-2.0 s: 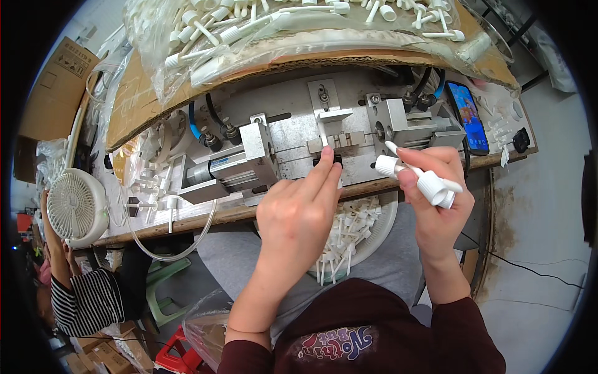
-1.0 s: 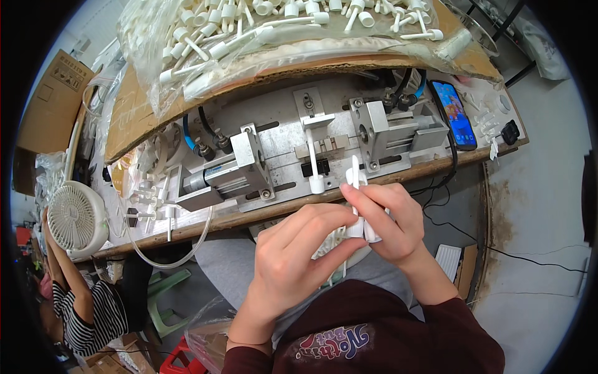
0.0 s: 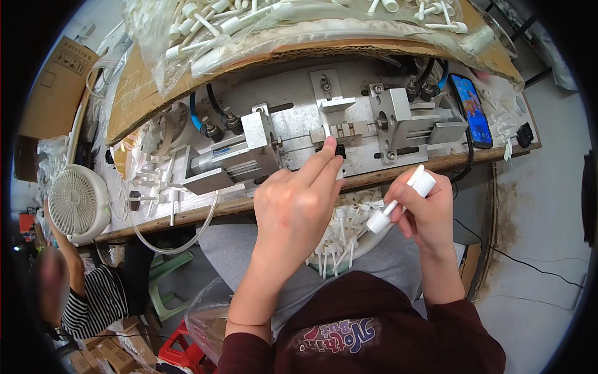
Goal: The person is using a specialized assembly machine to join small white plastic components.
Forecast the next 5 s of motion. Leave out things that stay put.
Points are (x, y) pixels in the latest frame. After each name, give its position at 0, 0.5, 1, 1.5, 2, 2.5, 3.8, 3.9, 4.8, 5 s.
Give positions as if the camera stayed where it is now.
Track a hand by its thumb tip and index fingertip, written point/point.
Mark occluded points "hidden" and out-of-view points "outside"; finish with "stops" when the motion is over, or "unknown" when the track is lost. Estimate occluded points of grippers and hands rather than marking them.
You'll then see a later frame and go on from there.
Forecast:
white plastic basin of components: (344, 230) (344, 230) (344, 230) (344, 230) (344, 230) (344, 230) (332, 214) (333, 213) (329, 203) (327, 201)
white plastic capped stem: (389, 209) (341, 165) (330, 134) (332, 154) hidden hidden hidden hidden hidden hidden
white plastic capped stem: (413, 190) (419, 181) (405, 179) (362, 154) (330, 133) (332, 168) hidden hidden hidden hidden
left hand: (340, 189)/(340, 164) (346, 209)/(347, 186) (338, 182)/(337, 161) (339, 199)/(338, 178) (352, 259)/(354, 244) (320, 241)/(312, 228) (252, 205)/(250, 192) (253, 204)/(251, 193) (249, 200)/(239, 183) (246, 201)/(236, 182)
right hand: (389, 184)/(387, 192) (414, 171)/(390, 165) (408, 216)/(407, 165) (366, 189)/(369, 166) (345, 179)/(340, 168) (347, 196)/(345, 186) (314, 208)/(300, 197) (313, 207)/(301, 195) (331, 263)/(327, 257) (328, 261)/(325, 255)

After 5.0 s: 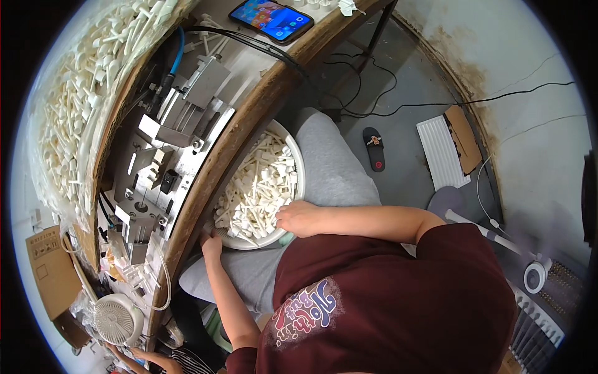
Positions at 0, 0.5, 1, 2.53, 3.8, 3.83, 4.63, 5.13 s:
white plastic basin of components: (254, 185) (254, 188) (256, 188) (255, 195) (181, 234) stops
white plastic capped stem: hidden hidden hidden hidden (79, 176) (84, 180) (156, 195) (166, 194)
left hand: (214, 229)/(199, 222) (218, 229)/(203, 223) (223, 229)/(209, 223) (76, 158)/(70, 147) (88, 180)/(68, 176) (98, 183)/(74, 180) (178, 207)/(158, 195) (188, 207)/(169, 196)
right hand: (292, 229)/(287, 227) (293, 224)/(290, 223) (295, 223)/(294, 222) (295, 232)/(285, 228) (114, 69)/(114, 68) (113, 67)/(113, 65) (122, 61)/(124, 57) (118, 66)/(114, 69)

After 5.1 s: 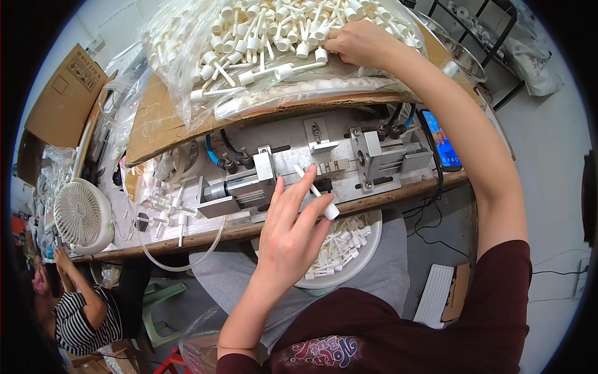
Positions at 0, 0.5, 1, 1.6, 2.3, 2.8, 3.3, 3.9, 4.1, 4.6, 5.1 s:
white plastic capped stem: (318, 194) (320, 196) (322, 194) (323, 191) (318, 169) (316, 166) (317, 165) (317, 171) (318, 170) (316, 170) hidden
white plastic capped stem: hidden hidden hidden hidden (320, 47) (321, 48) (361, 42) (389, 142) (385, 162) (383, 184) (362, 230)
left hand: (323, 221)/(328, 200) (325, 222)/(331, 202) (322, 220)/(328, 197) (322, 220)/(331, 198) (318, 212)/(325, 194) (318, 210)/(323, 192) (319, 209)/(323, 192) (318, 208)/(323, 193) (319, 206)/(324, 192) (319, 208)/(324, 192) (353, 262)/(359, 232)
right hand: (338, 50)/(332, 48) (343, 56)/(338, 54) (341, 41)/(341, 39) (341, 43)/(346, 42) (336, 54)/(338, 52) (336, 48)/(332, 42) (388, 24)/(377, 19) (418, 122)/(404, 107) (413, 141)/(401, 127) (408, 165)/(398, 152) (383, 196)/(374, 187)

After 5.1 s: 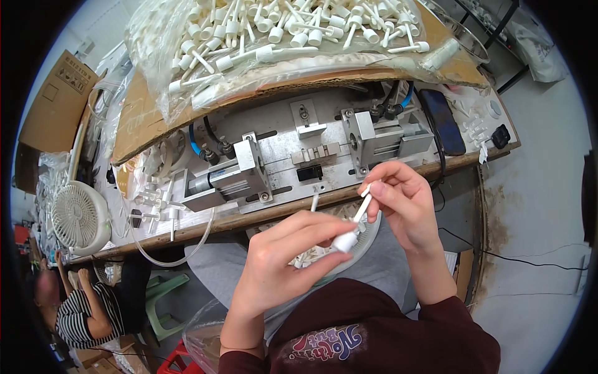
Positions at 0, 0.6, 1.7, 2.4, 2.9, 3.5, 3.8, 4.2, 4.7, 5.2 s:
white plastic capped stem: (355, 223) (344, 233) (306, 155) (302, 155) hidden hidden hidden hidden hidden hidden
white plastic capped stem: (278, 52) (278, 52) (278, 52) (278, 52) (278, 52) (283, 52) (270, 45) (316, 89) (339, 195) (309, 160)
white plastic capped stem: (236, 59) (236, 59) (236, 59) (236, 59) (236, 59) (261, 76) (275, 86) (297, 103) (320, 189) (280, 192)
left hand: (345, 258)/(350, 225) (334, 267)/(338, 245) (314, 197)/(314, 180) (315, 197)/(311, 183) (324, 234)/(315, 204) (278, 54)/(267, 48) (267, 49)/(271, 37) (302, 107)/(307, 76) (307, 199)/(313, 169) (304, 224)/(285, 197)
right hand: (378, 185)/(369, 174) (365, 189)/(355, 193) (345, 216)/(338, 198) outside outside (372, 360)/(335, 357) (375, 354)/(335, 354) (321, 278)/(323, 261) (322, 229)/(322, 208) (329, 204)/(318, 182)

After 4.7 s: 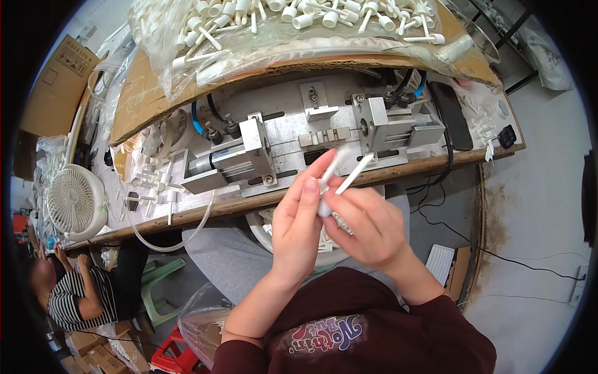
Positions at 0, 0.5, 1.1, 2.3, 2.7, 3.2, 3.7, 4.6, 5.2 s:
white plastic capped stem: (348, 181) (316, 143) (314, 141) hidden hidden hidden hidden hidden hidden
white plastic capped stem: (328, 174) (287, 175) (288, 175) (315, 139) (314, 139) (333, 223) hidden hidden hidden
white plastic capped stem: hidden hidden hidden hidden hidden hidden hidden (318, 191) (316, 150)
white plastic capped stem: hidden hidden hidden hidden hidden hidden hidden (341, 136) (387, 163)
white plastic capped stem: hidden hidden hidden hidden hidden hidden hidden (333, 193) (381, 199)
white plastic capped stem: hidden hidden hidden hidden hidden hidden hidden (347, 213) (393, 221)
left hand: (316, 182)/(322, 153) (311, 209)/(292, 180) (306, 208)/(294, 179) (323, 181)/(323, 164) (321, 181)/(321, 165) (336, 254)/(336, 231) (346, 267)/(347, 233) (317, 231)/(300, 194) (320, 188)/(321, 169)
right hand: (329, 215)/(332, 193) (336, 190)/(326, 166) (337, 185)/(320, 162) (328, 252)/(321, 231) (382, 83)/(382, 67) (316, 22)/(315, 11) (324, 28)/(318, 13) (337, 192)/(319, 169) (366, 196)/(368, 184)

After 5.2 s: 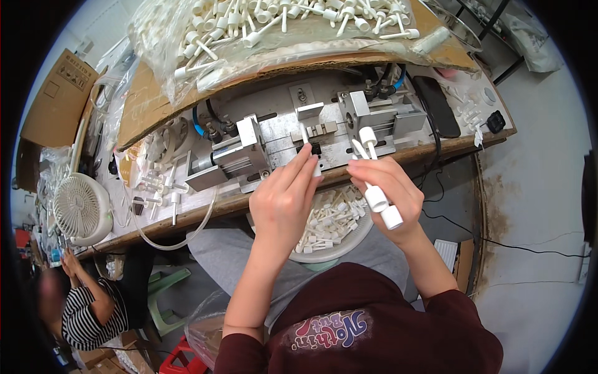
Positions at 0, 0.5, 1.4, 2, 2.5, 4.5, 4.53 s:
white plastic capped stem: (372, 150) (358, 175) (327, 185) (307, 138) (313, 167) hidden hidden
white plastic capped stem: (369, 183) (395, 165) (406, 151) (398, 177) (351, 186) (306, 133) (306, 133)
white plastic capped stem: (383, 203) (411, 166) (415, 150) (420, 193) (372, 206) (384, 159) (385, 157)
left hand: (314, 180)/(313, 162) (319, 172)/(314, 156) (323, 216)/(324, 185) (318, 174)/(314, 156) (347, 216)/(345, 187) (314, 174)/(314, 158) (313, 174)/(312, 159)
right hand: (355, 182)/(355, 169) (387, 167)/(373, 167) (408, 149)/(393, 150) (378, 173)/(382, 159) (354, 189)/(349, 162) (369, 184)/(385, 139) (371, 184)/(389, 140)

